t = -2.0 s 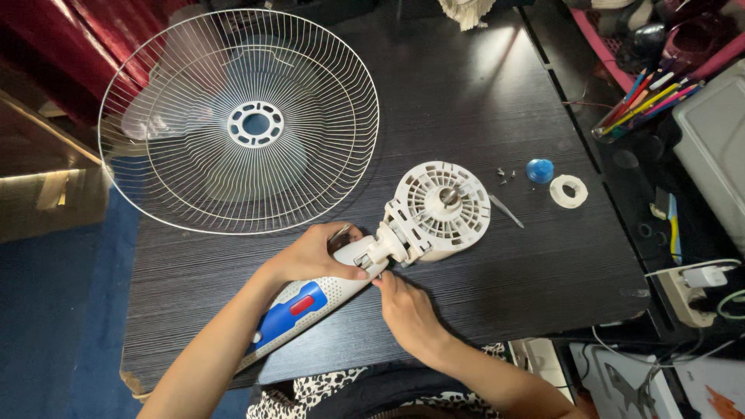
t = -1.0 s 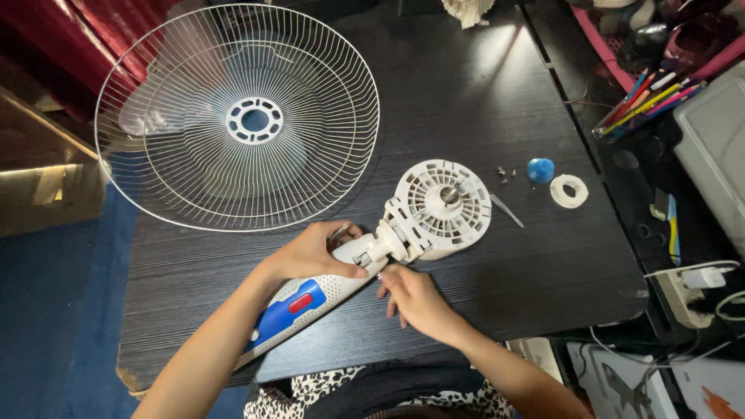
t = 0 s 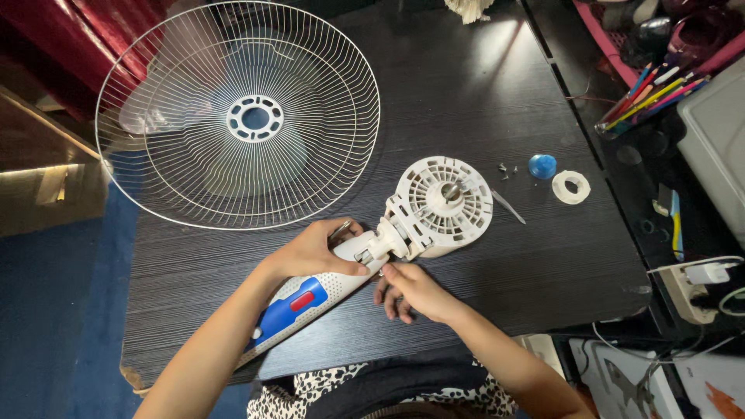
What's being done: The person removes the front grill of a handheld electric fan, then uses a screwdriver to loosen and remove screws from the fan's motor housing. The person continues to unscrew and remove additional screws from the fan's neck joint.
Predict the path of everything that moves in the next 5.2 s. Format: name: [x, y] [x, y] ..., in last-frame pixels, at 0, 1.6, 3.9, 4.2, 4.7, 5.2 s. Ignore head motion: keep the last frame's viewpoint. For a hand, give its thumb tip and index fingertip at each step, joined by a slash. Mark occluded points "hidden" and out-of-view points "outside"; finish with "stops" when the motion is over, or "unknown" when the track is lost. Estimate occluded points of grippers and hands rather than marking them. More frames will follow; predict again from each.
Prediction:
white fan body with motor housing and blue panel: [370, 251] [370, 254] [353, 243] [344, 243] [348, 239] [351, 243]
thin metal screwdriver: [341, 228] [340, 231] [323, 221] [314, 225] [321, 221] [324, 223]
left hand: [363, 272]/[365, 245] [363, 274]/[365, 241] [351, 262]/[348, 239] [347, 260]/[335, 235] [353, 258]/[339, 226] [358, 260]/[343, 231]
right hand: [385, 268]/[381, 286] [601, 327]/[566, 317] unknown

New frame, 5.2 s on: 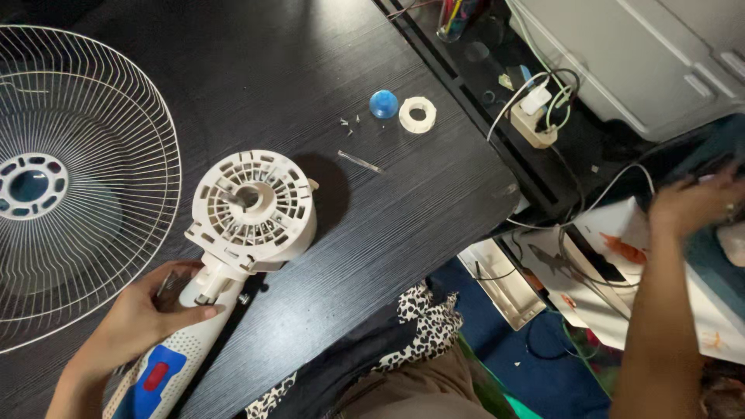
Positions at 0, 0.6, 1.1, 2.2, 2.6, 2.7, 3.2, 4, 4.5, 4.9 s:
left hand: [221, 308]/[200, 278] [213, 315]/[204, 274] [214, 324]/[201, 287] [213, 321]/[202, 285] [211, 322]/[201, 286] [211, 323]/[201, 286] [208, 329]/[199, 288] [210, 330]/[199, 289] [209, 330]/[200, 285] [207, 321]/[204, 283]
right hand: [688, 179]/[735, 158] [387, 250]/[382, 242] [255, 297]/[248, 307] [254, 307]/[262, 298] [253, 299]/[257, 309] [253, 299]/[256, 313] [246, 317]/[258, 301] [248, 315]/[252, 306] [246, 321]/[248, 302] [253, 314]/[256, 308]

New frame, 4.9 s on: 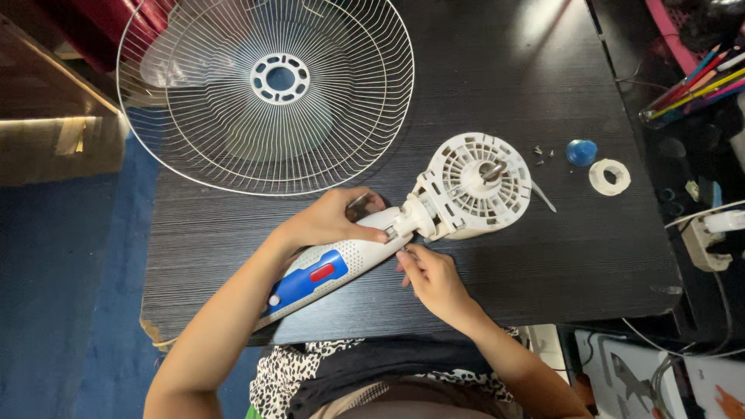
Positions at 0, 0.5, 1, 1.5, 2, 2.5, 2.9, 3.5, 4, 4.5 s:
white fan body with motor housing and blue panel: [397, 228] [394, 230] [392, 229] [392, 229] [393, 228] [394, 227] [393, 227] [392, 228] [397, 219] [399, 202]
metal neck joint bolt: [406, 248] [402, 251] [402, 251] [402, 250] [402, 249] [405, 250] [401, 248] [402, 249] [405, 237] [410, 222]
thin metal screwdriver: [359, 201] [349, 190] [348, 193] [347, 192] [350, 192] [352, 193] [352, 192] [352, 194] [361, 196] [364, 180]
left hand: [383, 242]/[382, 212] [374, 209]/[378, 208] [376, 210]/[377, 208] [377, 214]/[381, 209] [381, 219]/[382, 211] [381, 219]/[381, 211] [380, 219]/[381, 212] [378, 220]/[379, 213] [384, 241]/[385, 207] [389, 224]/[387, 191]
right hand: [400, 258]/[397, 254] [402, 251]/[387, 259] [396, 256]/[405, 252] [400, 252]/[392, 258] [397, 256]/[409, 257] [395, 259]/[409, 251] [400, 254]/[393, 253] [398, 256]/[400, 255] [406, 239]/[401, 246] [405, 229]/[411, 222]

